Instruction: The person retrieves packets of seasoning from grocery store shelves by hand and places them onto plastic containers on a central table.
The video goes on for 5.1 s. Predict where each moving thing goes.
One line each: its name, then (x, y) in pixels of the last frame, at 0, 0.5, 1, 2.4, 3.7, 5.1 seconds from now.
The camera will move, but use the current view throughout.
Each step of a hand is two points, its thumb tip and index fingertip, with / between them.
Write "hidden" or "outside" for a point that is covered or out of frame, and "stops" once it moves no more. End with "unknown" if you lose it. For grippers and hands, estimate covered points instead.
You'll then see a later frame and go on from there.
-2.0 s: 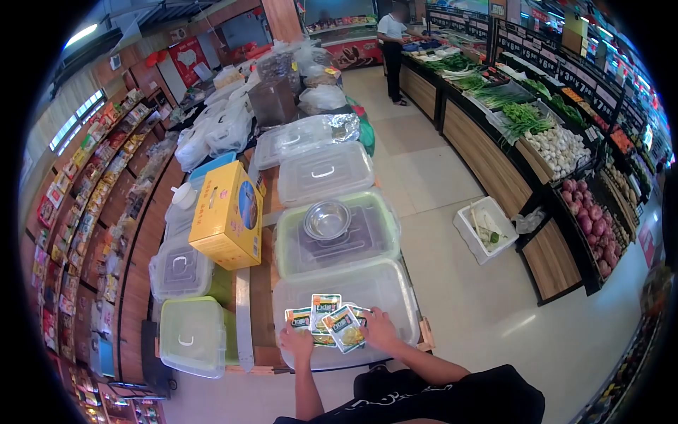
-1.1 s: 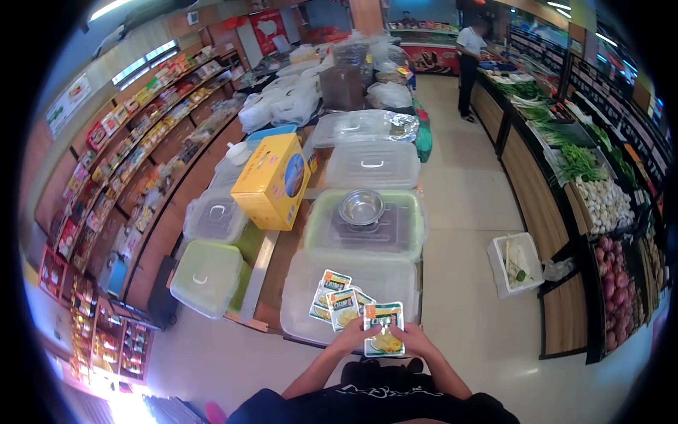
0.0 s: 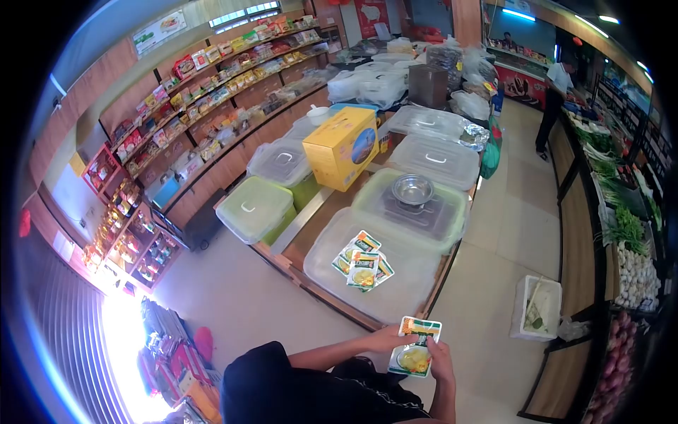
green and white seasoning packet: (415, 347) (356, 378) (320, 397) outside outside hidden
left hand: (416, 338)/(421, 333) (357, 365)/(365, 365) (323, 389)/(329, 387) outside outside unknown
right hand: (430, 339)/(419, 340) (370, 371)/(364, 372) (327, 397)/(325, 399) outside outside unknown

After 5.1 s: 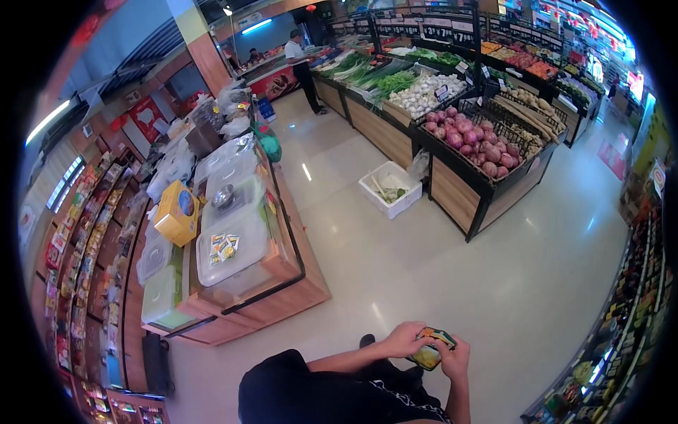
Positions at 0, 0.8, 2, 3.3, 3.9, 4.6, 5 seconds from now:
green and white seasoning packet: (430, 348) (394, 314) (510, 421) hidden hidden hidden hidden
left hand: (432, 340)/(423, 337) (393, 310)/(390, 307) (515, 419)/(518, 417) unknown
right hand: (437, 342)/(440, 344) (398, 313)/(401, 313) outside unknown

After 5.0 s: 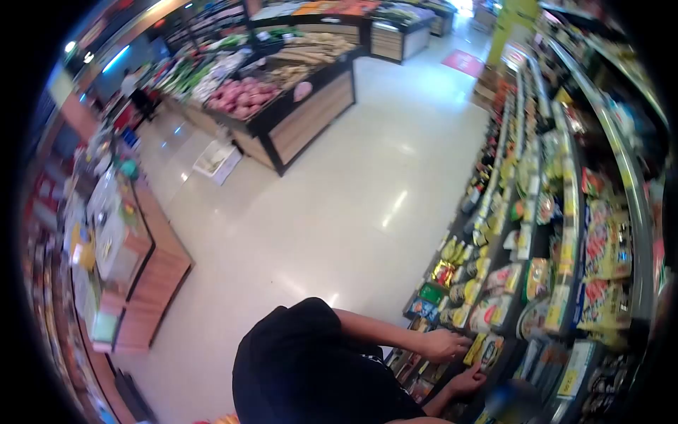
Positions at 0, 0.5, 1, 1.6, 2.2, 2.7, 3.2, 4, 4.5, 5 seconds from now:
left hand: (447, 359)/(461, 349) (270, 330)/(269, 321) (195, 344)/(195, 343) (140, 298)/(140, 299) (138, 298)/(140, 303) (114, 272)/(115, 274) (105, 263)/(105, 267) (104, 245)/(105, 248) (103, 241)/(103, 244) (104, 243)/(109, 243)
right hand: (481, 362)/(472, 374) (310, 318)/(321, 320) (203, 336)/(209, 328) (158, 289)/(163, 282) (147, 262)/(152, 255) (122, 255)/(127, 248) (105, 253)/(108, 247) (105, 242)/(107, 240) stops

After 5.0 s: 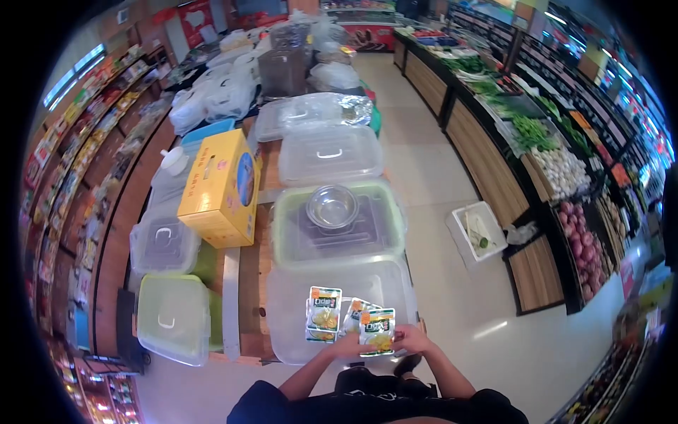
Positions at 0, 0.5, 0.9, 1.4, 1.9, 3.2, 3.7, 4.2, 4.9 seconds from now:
green and white seasoning packet: (377, 331) (430, 372) outside outside outside hidden hidden hidden hidden
left hand: (373, 350)/(372, 342) (419, 385)/(417, 378) outside outside outside unknown
right hand: (392, 348)/(388, 341) (431, 392)/(432, 381) outside outside outside unknown

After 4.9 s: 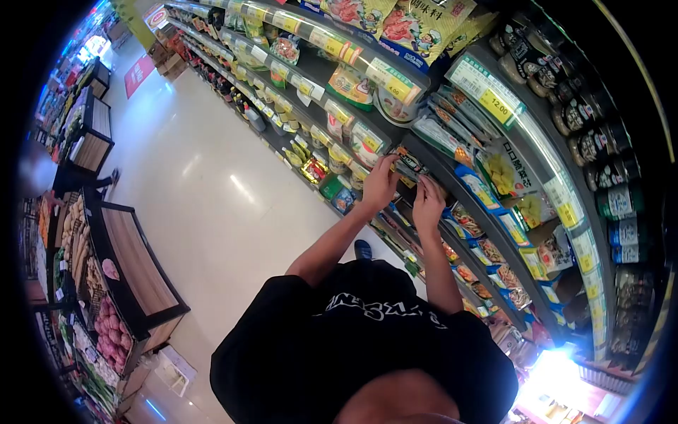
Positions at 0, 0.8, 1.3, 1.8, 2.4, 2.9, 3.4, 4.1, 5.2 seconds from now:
green and white seasoning packet: (410, 170) (407, 169) (409, 169) (408, 186) hidden hidden hidden hidden hidden
left hand: (401, 172)/(397, 159) (404, 173)/(389, 157) (407, 177)/(392, 160) (328, 315)/(324, 315) (313, 418)/(319, 414) outside/(319, 422) outside outside outside
right hand: (421, 183)/(422, 177) (412, 179)/(415, 179) (418, 177)/(419, 178) (364, 229)/(371, 231) (296, 419)/(289, 413) outside outside outside outside

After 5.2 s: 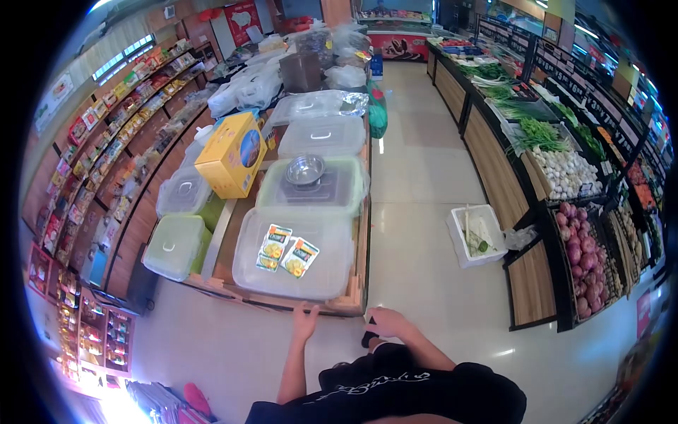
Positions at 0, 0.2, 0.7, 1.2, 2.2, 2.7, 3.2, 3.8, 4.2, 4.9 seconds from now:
green and white seasoning packet: (300, 258) (300, 258) (300, 258) (300, 253) (301, 263) (303, 263) (323, 275) (386, 348) (417, 398) (462, 402)
green and white seasoning packet: (275, 242) (275, 242) (275, 242) (284, 234) (286, 228) (283, 221) (288, 247) (293, 256) stops
green and white seasoning packet: (267, 262) (267, 262) (267, 252) (268, 244) (274, 238) (279, 248) (275, 240) (278, 258) stops
left hand: (317, 307)/(306, 303) (297, 275)/(278, 273) (298, 251)/(269, 248) (289, 252)/(268, 237) (282, 243)/(272, 234) (278, 235)/(270, 226) (279, 251)/(269, 243) (387, 352)/(379, 352) (431, 405)/(414, 403) (478, 397)/(467, 405)
right hand: (365, 328)/(370, 316) (350, 298)/(353, 288) (316, 259)/(318, 249) (286, 250)/(293, 236) (291, 244)/(300, 233) (294, 258)/(314, 243) (321, 266)/(330, 264) (404, 345)/(406, 342) (437, 410)/(424, 413) (486, 411)/(477, 411)

